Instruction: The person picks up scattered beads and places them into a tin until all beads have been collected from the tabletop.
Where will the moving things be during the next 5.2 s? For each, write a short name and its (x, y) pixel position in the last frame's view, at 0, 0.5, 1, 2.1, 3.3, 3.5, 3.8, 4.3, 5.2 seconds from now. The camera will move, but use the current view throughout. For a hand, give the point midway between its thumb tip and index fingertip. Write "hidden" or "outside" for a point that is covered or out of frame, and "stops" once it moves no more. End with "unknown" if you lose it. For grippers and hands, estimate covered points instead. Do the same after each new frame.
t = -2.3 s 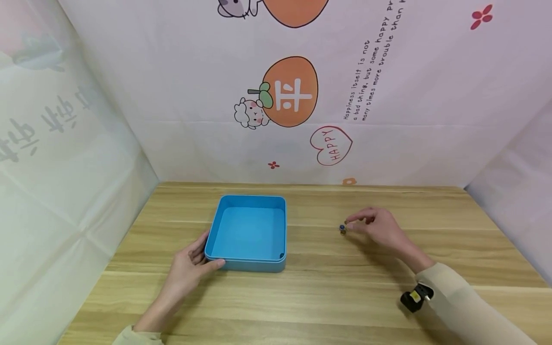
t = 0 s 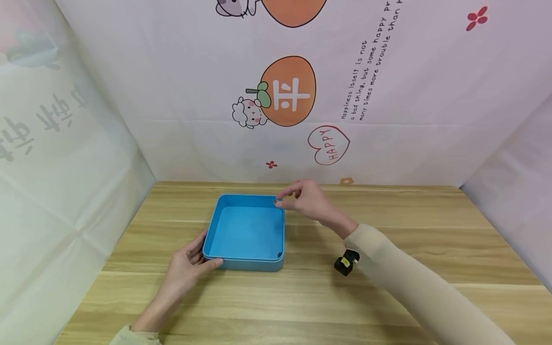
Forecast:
dark amber glass bead: (275, 201) (256, 203) (244, 208) (237, 219) (273, 255) stops
right hand: (281, 204) (262, 206) (250, 211) (244, 220) (249, 214) (259, 212) (278, 214) (305, 221) (341, 225)

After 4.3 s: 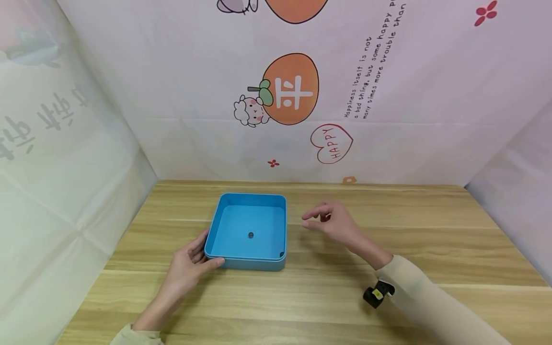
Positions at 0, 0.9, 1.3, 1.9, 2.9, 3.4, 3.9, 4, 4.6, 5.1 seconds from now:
right hand: (308, 221) (344, 225) (358, 224) (359, 224) (355, 226) stops

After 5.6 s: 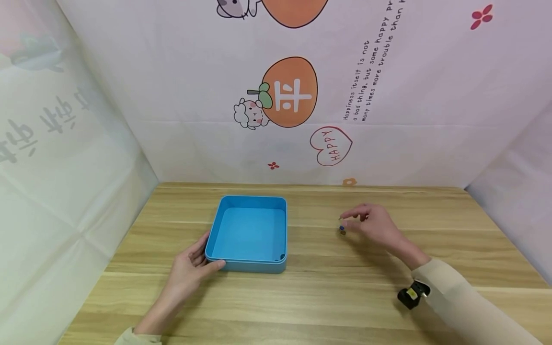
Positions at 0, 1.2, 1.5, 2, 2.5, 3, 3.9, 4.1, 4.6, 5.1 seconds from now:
green glass bead: (340, 220) (302, 210) (286, 208) (263, 209) (248, 214) (243, 217) (240, 222) (238, 222) (273, 255) (273, 255)
right hand: (347, 221) (308, 210) (293, 209) (269, 211) (255, 216) (250, 217) (247, 222) (246, 221) (280, 212) (341, 218)

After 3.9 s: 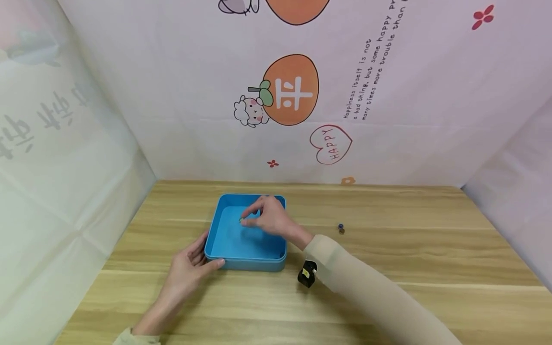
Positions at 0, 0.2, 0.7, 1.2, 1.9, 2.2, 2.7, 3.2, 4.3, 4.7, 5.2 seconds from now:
green glass bead: (241, 220) (239, 220) (277, 254) stops
brown glass bead: (342, 231) (342, 231) (342, 231) (342, 231) (342, 231) (341, 231) (341, 232) (341, 232) (339, 226) (329, 218) (312, 210)
right hand: (247, 220) (246, 219) (280, 210) (340, 216) (350, 228) (349, 231) (346, 233) (348, 234) (345, 227) (336, 220) (318, 213)

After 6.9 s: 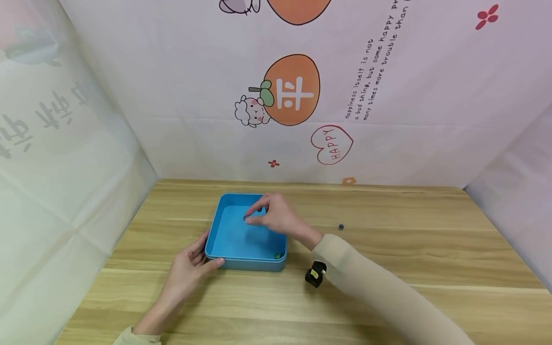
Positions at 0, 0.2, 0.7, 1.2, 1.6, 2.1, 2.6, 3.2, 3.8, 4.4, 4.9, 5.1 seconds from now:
brown glass bead: (245, 218) (243, 219) (242, 220) (246, 233) stops
right hand: (251, 219) (249, 220) (248, 221) (251, 218) (287, 207) (333, 211) (348, 218) (350, 223) (348, 226) stops

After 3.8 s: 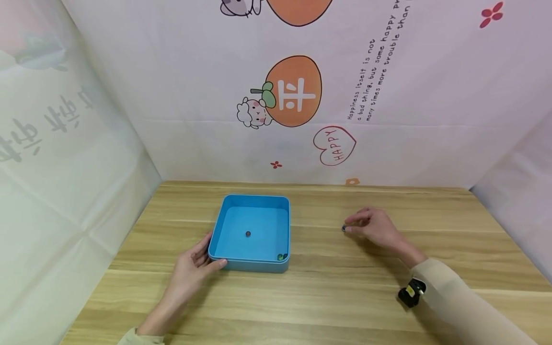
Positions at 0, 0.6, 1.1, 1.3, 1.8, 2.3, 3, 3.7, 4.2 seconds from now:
blue glass bead: (344, 227) (344, 228) (344, 228) (343, 227) (333, 221) (318, 214) (287, 211) (258, 216) (246, 220)
right hand: (351, 227) (350, 228) (349, 229) (349, 227) (339, 223) (325, 217) (294, 213) (265, 217) (253, 220)

